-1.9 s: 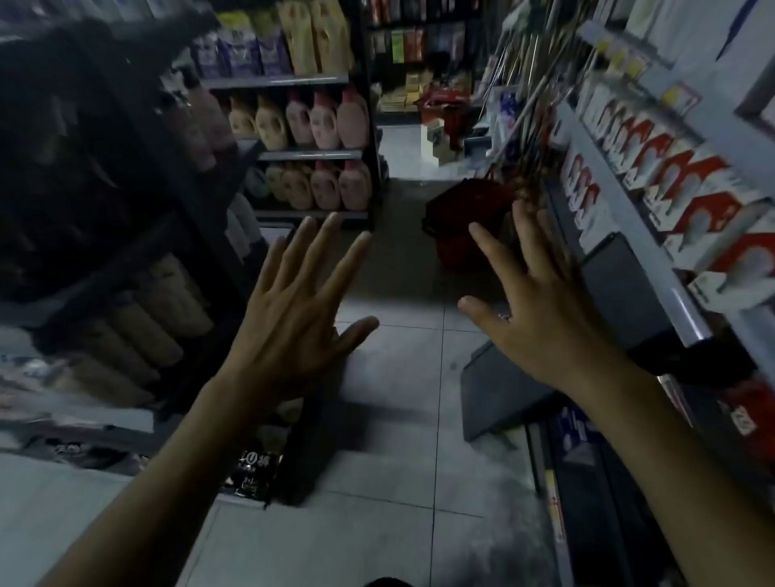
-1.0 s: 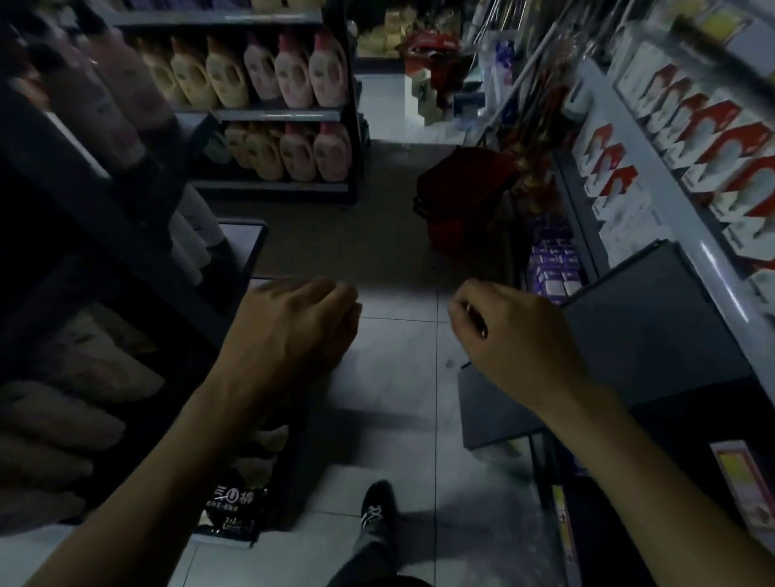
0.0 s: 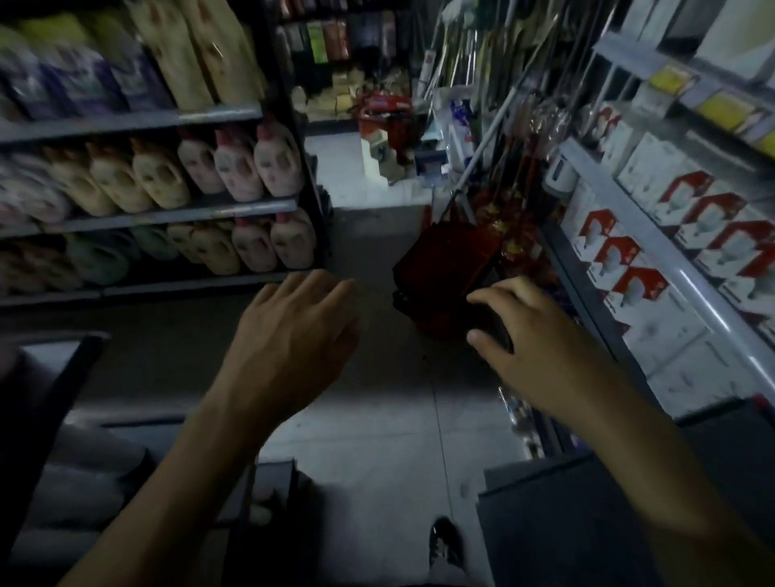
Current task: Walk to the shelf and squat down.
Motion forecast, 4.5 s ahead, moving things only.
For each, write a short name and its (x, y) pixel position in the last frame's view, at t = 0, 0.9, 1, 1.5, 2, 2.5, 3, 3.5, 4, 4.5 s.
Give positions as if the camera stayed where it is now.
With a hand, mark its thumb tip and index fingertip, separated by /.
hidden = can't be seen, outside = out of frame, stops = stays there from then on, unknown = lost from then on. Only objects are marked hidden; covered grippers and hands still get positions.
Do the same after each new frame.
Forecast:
left hand: (359, 323)/(360, 296) (267, 148)/(265, 164) (262, 130)/(263, 145) (226, 109)/(226, 115) (127, 93)/(126, 99) outside outside outside outside outside
right hand: (468, 327)/(466, 292) (299, 143)/(305, 149) (299, 129)/(306, 134) (260, 101)/(264, 104) (163, 94)/(163, 95) (23, 129)/(25, 131) outside outside outside outside

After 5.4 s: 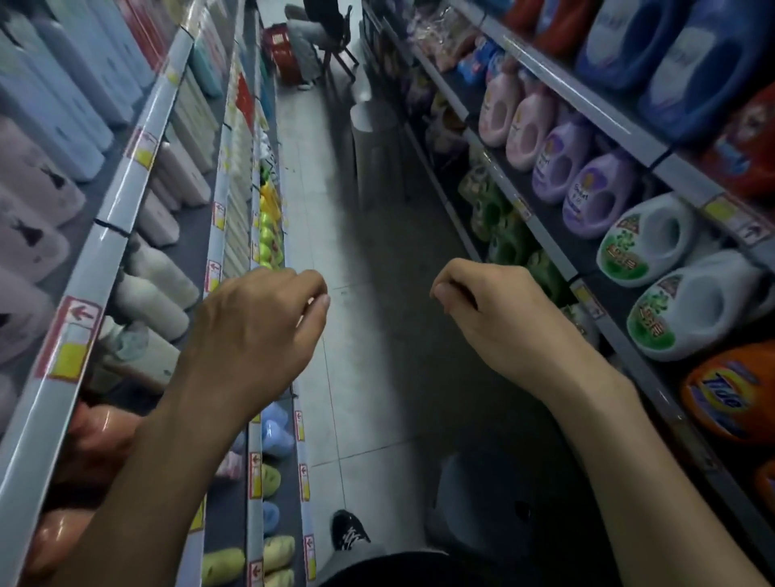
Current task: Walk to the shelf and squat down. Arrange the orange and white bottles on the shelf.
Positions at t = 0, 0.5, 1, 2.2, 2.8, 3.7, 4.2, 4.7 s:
left hand: (318, 296)/(311, 310) (201, 237)/(199, 250) (195, 323)/(195, 343) (303, 578)/outside outside outside outside outside
right hand: (443, 282)/(439, 300) (283, 214)/(290, 230) (228, 282)/(237, 287) (315, 506)/(310, 507) (233, 571)/(217, 577) outside outside outside

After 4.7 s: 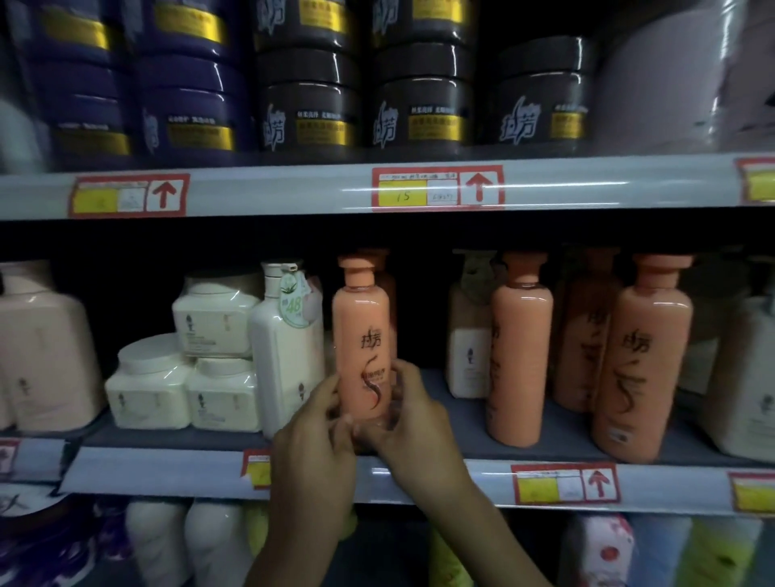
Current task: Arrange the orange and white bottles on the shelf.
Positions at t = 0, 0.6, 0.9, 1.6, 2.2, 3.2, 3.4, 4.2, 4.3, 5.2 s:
orange shampoo bottle: (362, 349) (422, 327) (414, 320) stops
orange shampoo bottle: (386, 297) (386, 297) (361, 310) (373, 315) (374, 310) (372, 324) stops
orange shampoo bottle: (519, 351) (519, 351) (519, 351) (519, 351) (519, 351) (497, 354) (489, 352) (370, 337) stops
orange shampoo bottle: (643, 359) (643, 359) (643, 359) (643, 359) (643, 359) (643, 359) (643, 359) (643, 359) (643, 359) (618, 353)
left hand: (344, 416)/(348, 367) (395, 385)/(398, 346) (384, 379)/(367, 331) (391, 349)/(360, 335) (387, 347)/(363, 332) (481, 398)/(475, 354) (476, 400)/(470, 355) (367, 388)/(359, 356) (370, 393)/(366, 357) (595, 385)/(593, 342)
right hand: (352, 425)/(378, 363) (413, 377)/(442, 345) (408, 369)/(430, 342) (422, 371)/(427, 347) (426, 394)/(433, 347) (506, 413)/(510, 371) (489, 410)/(496, 364) (376, 385)/(385, 340) (413, 390)/(424, 347) (611, 399)/(641, 358)

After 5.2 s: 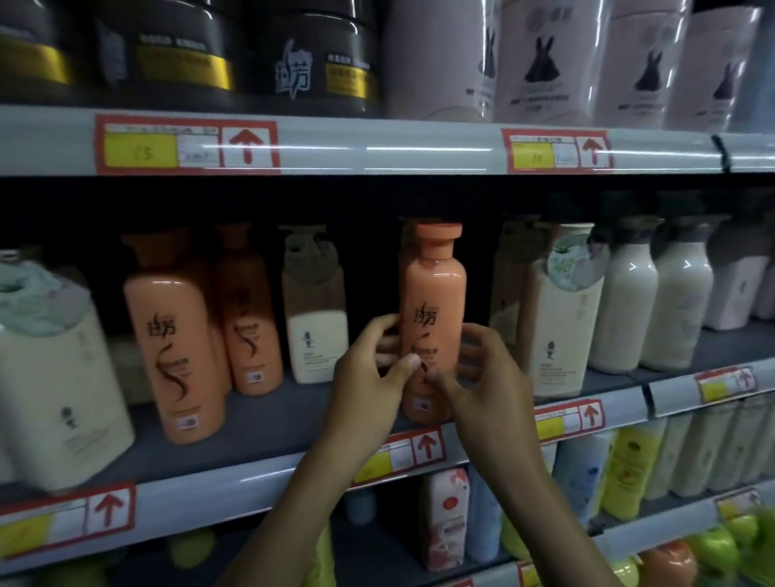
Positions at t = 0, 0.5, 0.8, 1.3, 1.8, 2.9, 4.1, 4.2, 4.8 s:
orange shampoo bottle: (431, 322) (268, 332) (238, 331) (243, 320) stops
orange shampoo bottle: (414, 300) (414, 300) (414, 300) (414, 300) (422, 300) (193, 345) (164, 357) stops
white pump bottle with round tag: (51, 378) (51, 378) (51, 378) (51, 378) (51, 378) (51, 378) (38, 371) (17, 372) (322, 379)
left hand: (415, 355)/(412, 314) (264, 366)/(244, 316) (201, 387)/(165, 331) (207, 397)/(178, 341) (413, 325)/(400, 291) (182, 397)/(146, 319) (65, 392)/outside (48, 404)/outside (332, 465)/(287, 372)
right hand: (429, 366)/(452, 324) (287, 374)/(292, 331) (261, 370)/(264, 328) (282, 372)/(281, 327) (434, 333)/(449, 287) (199, 398)/(214, 330) (121, 427)/(126, 377) (118, 428)/(119, 382) (328, 446)/(355, 350)

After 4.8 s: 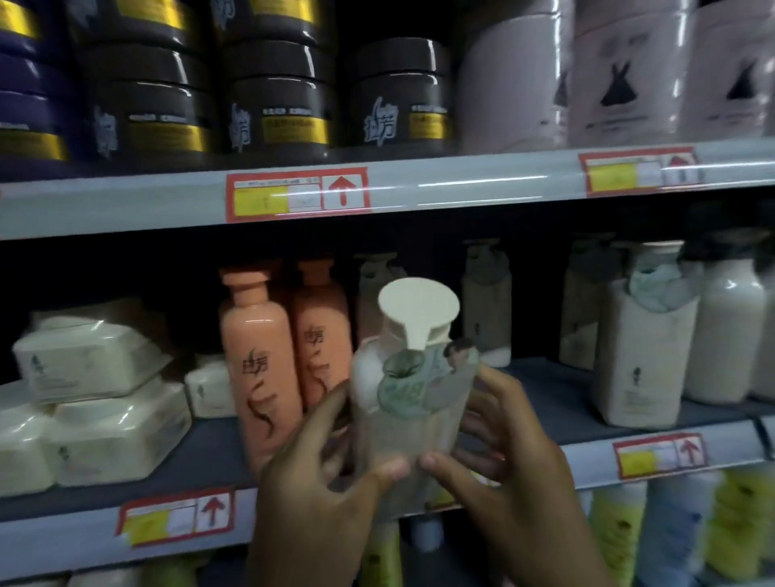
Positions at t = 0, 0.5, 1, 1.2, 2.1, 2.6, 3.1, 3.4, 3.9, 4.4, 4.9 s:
white pump bottle with round tag: (409, 399) (482, 338) (447, 325) (444, 323) (445, 316) (445, 316) (445, 316) (445, 316) (445, 316) (445, 316) hidden
white pump bottle with round tag: (487, 303) (487, 303) (487, 303) (487, 303) (493, 312) (457, 349) (388, 346) stops
white pump bottle with round tag: (644, 336) (644, 336) (644, 336) (644, 336) (644, 336) (644, 336) (644, 336) (644, 336) (644, 336) (523, 325) (447, 341)
left hand: (419, 483)/(378, 392) (476, 355)/(446, 311) (433, 352)/(418, 313) (431, 353)/(414, 312) (457, 366)/(451, 344) (451, 390)/(435, 348) (381, 394)/(355, 350) (381, 397)/(357, 353) (624, 366)/(596, 320) (508, 354)/(484, 306) (378, 397)/(334, 344)
right hand: (415, 465)/(445, 373) (489, 354)/(502, 307) (454, 346)/(473, 326) (449, 344)/(470, 324) (502, 334)/(511, 330) (473, 387)/(473, 326) (404, 385)/(408, 334) (397, 378)/(405, 336) (671, 379)/(711, 324) (527, 373)/(550, 317) (460, 378)/(475, 324)

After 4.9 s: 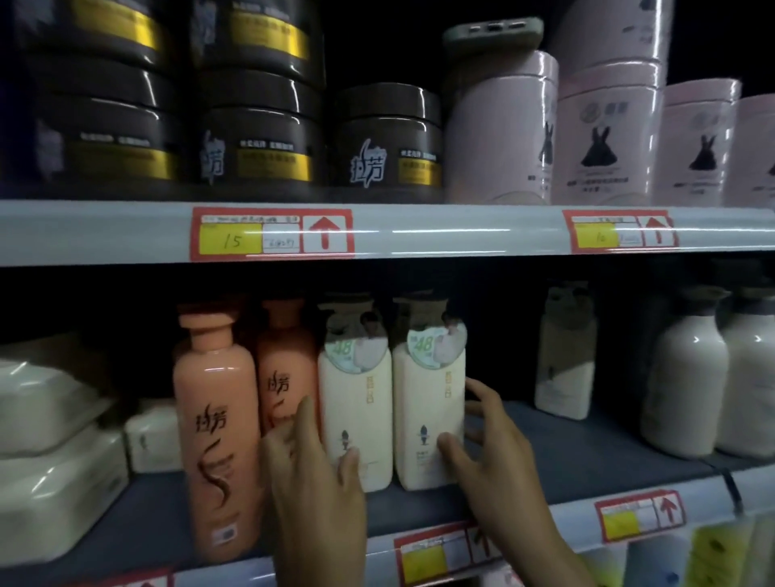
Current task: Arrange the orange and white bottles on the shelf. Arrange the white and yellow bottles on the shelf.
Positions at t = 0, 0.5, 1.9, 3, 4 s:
white pump bottle with round tag: (566, 352) (566, 352) (468, 407) (372, 390) (372, 390)
left hand: (350, 454)/(303, 393) (375, 457)/(339, 399) (462, 454)/(450, 411) (330, 521)/(314, 466) unknown
right hand: (440, 431)/(456, 373) (446, 431)/(469, 374) (487, 463)/(507, 406) (405, 517)/(411, 443) outside

